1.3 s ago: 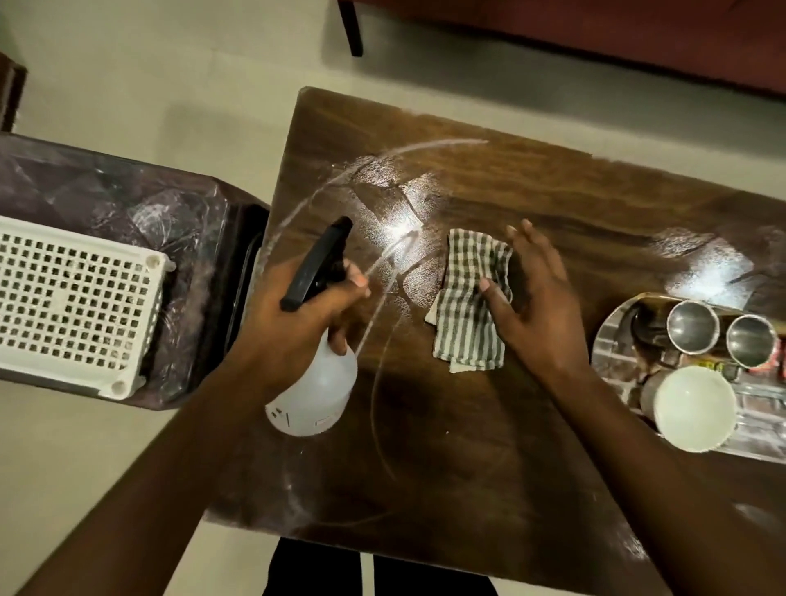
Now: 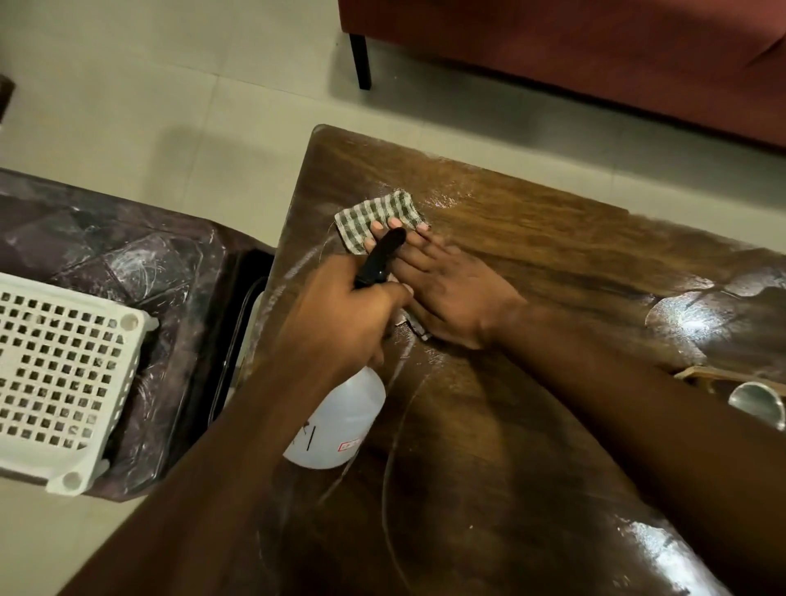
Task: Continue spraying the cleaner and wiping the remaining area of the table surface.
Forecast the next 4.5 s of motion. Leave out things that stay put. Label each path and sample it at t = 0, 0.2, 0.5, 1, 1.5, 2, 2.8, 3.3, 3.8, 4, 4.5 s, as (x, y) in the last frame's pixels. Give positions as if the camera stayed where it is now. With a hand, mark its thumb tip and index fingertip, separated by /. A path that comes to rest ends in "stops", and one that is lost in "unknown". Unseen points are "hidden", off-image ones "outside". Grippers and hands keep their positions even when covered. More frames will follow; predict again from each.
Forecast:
white spray bottle with black nozzle: (344, 387) (310, 393) (271, 432) (251, 527) (261, 575) outside outside outside outside outside outside
checkered cloth: (387, 252) (478, 196) (337, 267) (331, 209) (412, 256) (414, 387) (288, 296) (379, 456) outside outside outside
left hand: (396, 288)/(388, 301) (356, 289)/(348, 311) (312, 320)/(305, 347) (284, 404)/(288, 412) (300, 449)/(294, 465) (329, 555)/(318, 563) (214, 580)/outside outside outside outside outside
right hand: (397, 287)/(380, 237) (458, 209)/(472, 162) (347, 290)/(323, 242) (318, 233)/(311, 176) (417, 281)/(404, 229) (420, 423)/(395, 372) (268, 326)/(262, 270) (390, 486)/(373, 431) outside outside outside

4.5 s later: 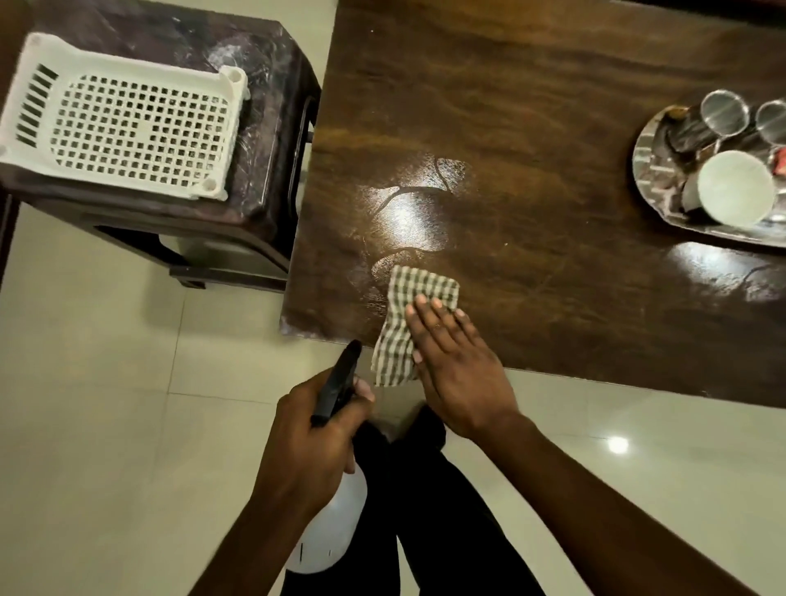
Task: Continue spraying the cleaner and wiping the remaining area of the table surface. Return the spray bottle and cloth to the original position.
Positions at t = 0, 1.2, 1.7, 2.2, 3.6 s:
white spray bottle with black nozzle: (329, 485) (279, 441) outside hidden outside
checkered cloth: (411, 323) (431, 305) (343, 288) (40, 147) (160, 120)
left hand: (366, 387)/(363, 402) (306, 348)/(310, 366) outside unknown
right hand: (415, 352)/(416, 306) (428, 324)/(430, 296) (372, 266)/(336, 258) (6, 113)/(44, 122) (154, 111)/(173, 124)

